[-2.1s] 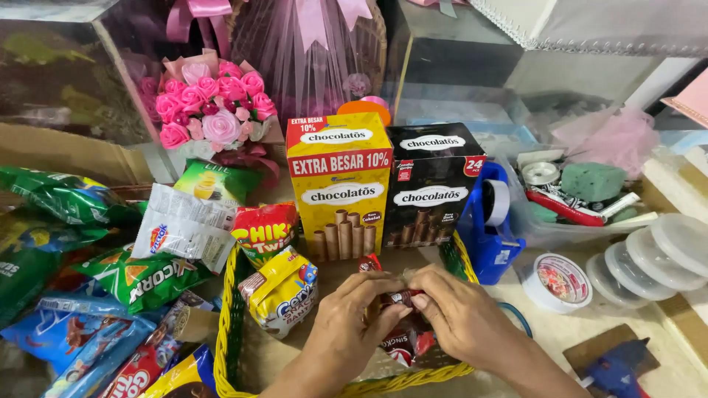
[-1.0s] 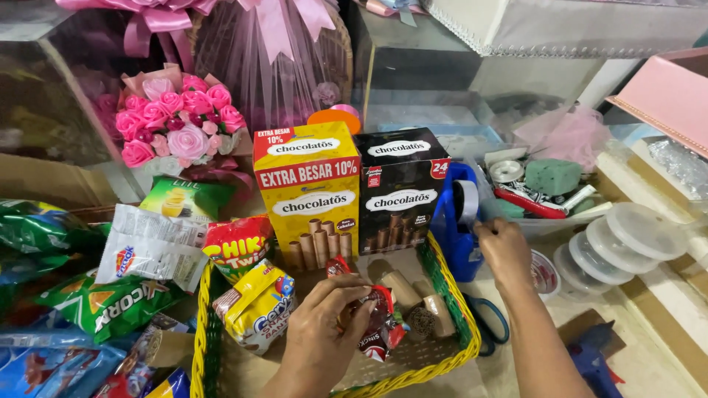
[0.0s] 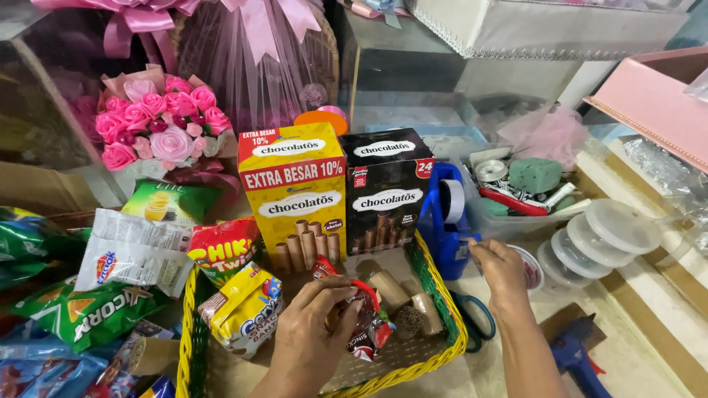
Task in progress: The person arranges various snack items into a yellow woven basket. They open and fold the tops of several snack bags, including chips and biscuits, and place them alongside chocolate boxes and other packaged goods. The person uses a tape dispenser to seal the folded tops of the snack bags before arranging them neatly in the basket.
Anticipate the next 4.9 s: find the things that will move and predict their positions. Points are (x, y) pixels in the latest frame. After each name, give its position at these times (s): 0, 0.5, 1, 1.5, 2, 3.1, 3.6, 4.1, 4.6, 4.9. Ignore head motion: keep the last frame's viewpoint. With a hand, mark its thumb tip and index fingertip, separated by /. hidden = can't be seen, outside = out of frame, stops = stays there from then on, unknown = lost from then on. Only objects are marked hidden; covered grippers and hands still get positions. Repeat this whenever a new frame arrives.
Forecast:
red-brown Qtela chip bag: (363, 316) (364, 315) (363, 314) (362, 315) (362, 316) (360, 302) (358, 297) (377, 310) (409, 318) (401, 301)
strip of clear tape: (462, 230) (461, 237) (463, 241) (467, 257) (382, 312) hidden hidden hidden hidden hidden
left hand: (355, 304)/(352, 292) (355, 303)/(351, 291) (354, 302)/(351, 290) (354, 299)/(352, 289) (362, 304)/(360, 294) (379, 310)/(368, 310) (376, 313)/(368, 315) (374, 313)/(365, 311) (363, 303)/(363, 291) (374, 302)/(362, 260)
right hand: (469, 244)/(479, 259) (465, 247)/(465, 262) (467, 248)/(468, 261) (472, 256)/(471, 263) (386, 310)/(401, 329) (389, 329)/(394, 334) (383, 321)/(404, 309) (423, 306)/(398, 257) (437, 286)/(408, 248) (425, 296)/(447, 237)

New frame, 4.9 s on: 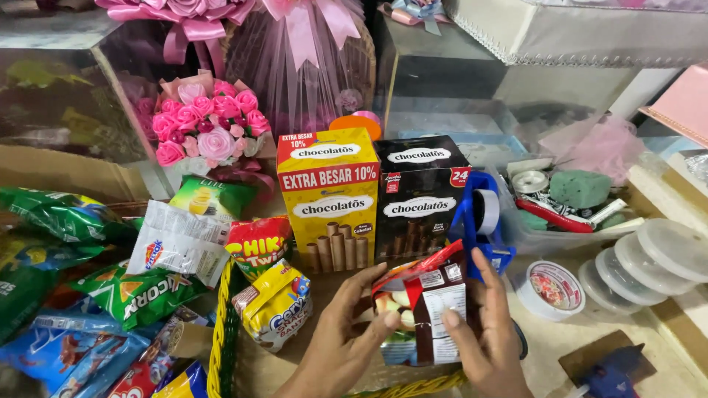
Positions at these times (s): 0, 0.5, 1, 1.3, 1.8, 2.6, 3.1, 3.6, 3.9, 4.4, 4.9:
red-brown Qtela chip bag: (424, 312) (428, 337) (431, 349) (430, 352) (427, 350) (419, 348) (400, 314) (380, 313) (375, 331) (377, 344) (379, 348)
left hand: (395, 310)/(386, 267) (390, 313)/(408, 290) (409, 348)/(414, 298) (406, 348)/(418, 312) (407, 350)/(413, 299) (400, 317)/(412, 302) (369, 299)/(379, 273) (377, 303)/(363, 260) (363, 295)/(369, 285) (359, 303)/(365, 304) (355, 310)/(367, 303)
right hand: (448, 309)/(475, 250) (483, 310)/(458, 282) (472, 306)/(446, 301) (471, 307)/(452, 305) (464, 309)/(444, 303) (448, 303)/(433, 297) (413, 263)/(403, 263) (383, 274)/(376, 271) (378, 287)/(374, 285) (390, 301)/(368, 291) (410, 318)/(371, 297)

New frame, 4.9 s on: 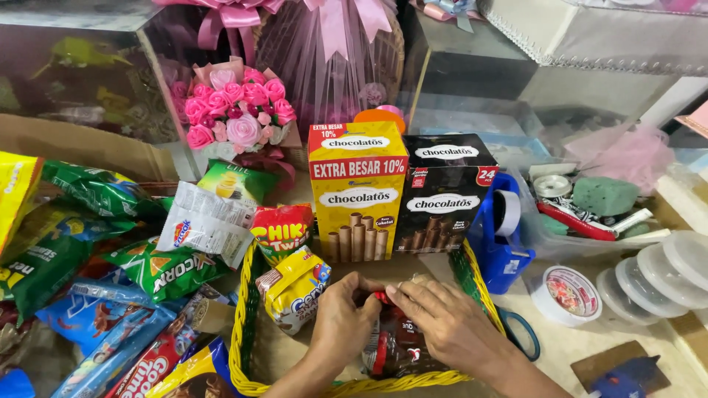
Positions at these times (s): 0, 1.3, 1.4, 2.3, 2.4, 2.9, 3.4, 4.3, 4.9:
strip of clear tape: hidden hidden hidden hidden hidden hidden (518, 235) (515, 249) (515, 254)
left hand: (374, 299)/(386, 294) (388, 301)/(391, 302) stops
right hand: (428, 311)/(391, 288) (405, 303)/(391, 297) (409, 302)/(390, 295) (447, 271)/(438, 260) (510, 236)/(508, 234) (514, 233)/(520, 251) (526, 242)/(524, 253) (516, 262)/(516, 272) (516, 261)/(518, 270)

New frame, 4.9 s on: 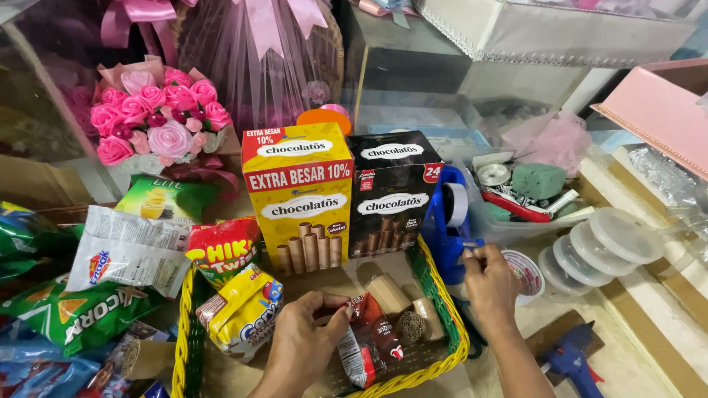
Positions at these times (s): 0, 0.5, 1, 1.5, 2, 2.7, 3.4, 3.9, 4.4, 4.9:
red-brown Qtela chip bag: (370, 343) (371, 339) (370, 340) (369, 339) (367, 339) (365, 341) (369, 338) (379, 339) (373, 298) (369, 292)
strip of clear tape: (466, 245) (464, 274) (365, 317) (360, 314) (363, 326) hidden hidden hidden hidden hidden
left hand: (347, 309)/(349, 308) (350, 308)/(351, 310) (350, 309)/(351, 305) (349, 307)/(349, 301) (349, 307)/(350, 302) (348, 308)/(351, 305) (352, 309)/(350, 306) (356, 305)/(354, 304) (328, 284)/(339, 269) (365, 306)/(344, 268)
right hand: (467, 253)/(470, 261) (467, 274)/(468, 278) (372, 314)/(375, 327) (367, 314)/(365, 315) (370, 325)/(365, 334) (367, 324)/(358, 318) (366, 320)/(371, 289) (372, 305)/(356, 280) (403, 290)/(392, 254) (403, 305)/(404, 245)

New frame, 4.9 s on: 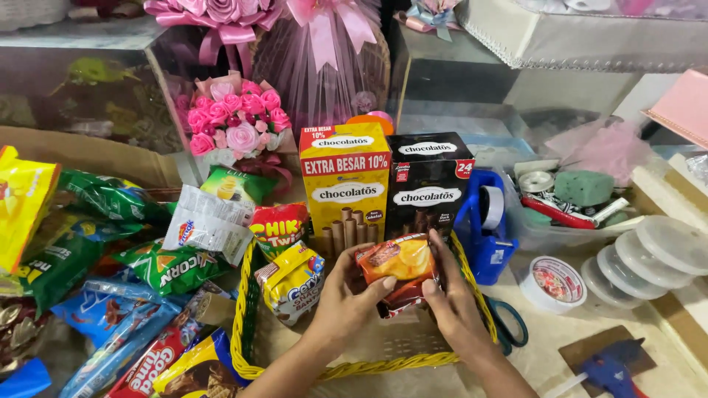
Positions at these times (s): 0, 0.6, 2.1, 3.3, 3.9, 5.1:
red-brown Qtela chip bag: (398, 274) (410, 297) (360, 273) (369, 276) (367, 267) (367, 267)
yellow-white Gery snack bag: (291, 283) (291, 283) (303, 273) (307, 281) (308, 281) (305, 271)
left hand: (391, 278)/(376, 248) (407, 298)/(389, 247) (303, 295)/(290, 246) (309, 297)/(285, 250) (309, 297)/(287, 252) (360, 347)/(355, 343)
right hand: (425, 278)/(431, 230) (425, 299)/(441, 232) (379, 293)/(364, 244) (390, 283)/(384, 230) (420, 285)/(418, 257) (396, 324)/(392, 318)

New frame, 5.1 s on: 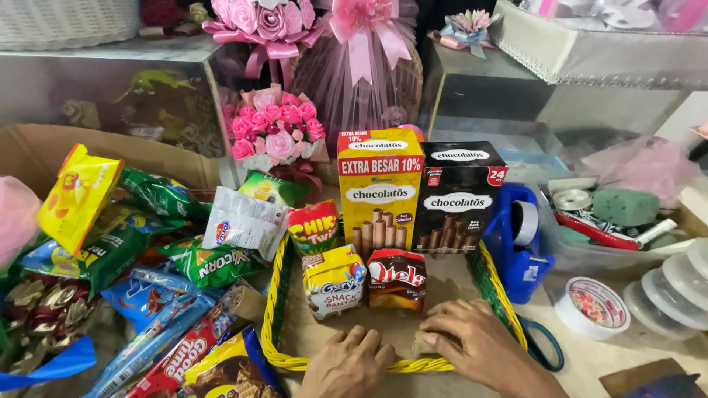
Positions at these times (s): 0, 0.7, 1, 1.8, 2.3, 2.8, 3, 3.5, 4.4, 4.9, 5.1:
green Lite chip bag: (272, 191) (272, 191) (272, 191) (272, 191) (272, 191) (273, 191) (278, 190) (238, 143) (136, 194) (151, 228) (151, 228)
white snack packet: (246, 222) (246, 222) (246, 222) (246, 222) (232, 231) (192, 235) stops
left hand: (385, 358)/(381, 355) (414, 370)/(401, 326) unknown
right hand: (425, 337)/(420, 331) (433, 324)/(430, 305) (436, 325)/(432, 307) (441, 323)/(433, 305) (438, 322)/(433, 305) (438, 323)/(434, 305) (439, 322)/(434, 305) (437, 322)/(431, 306) (433, 316)/(431, 297) (436, 320)/(433, 299) (437, 321)/(432, 300)

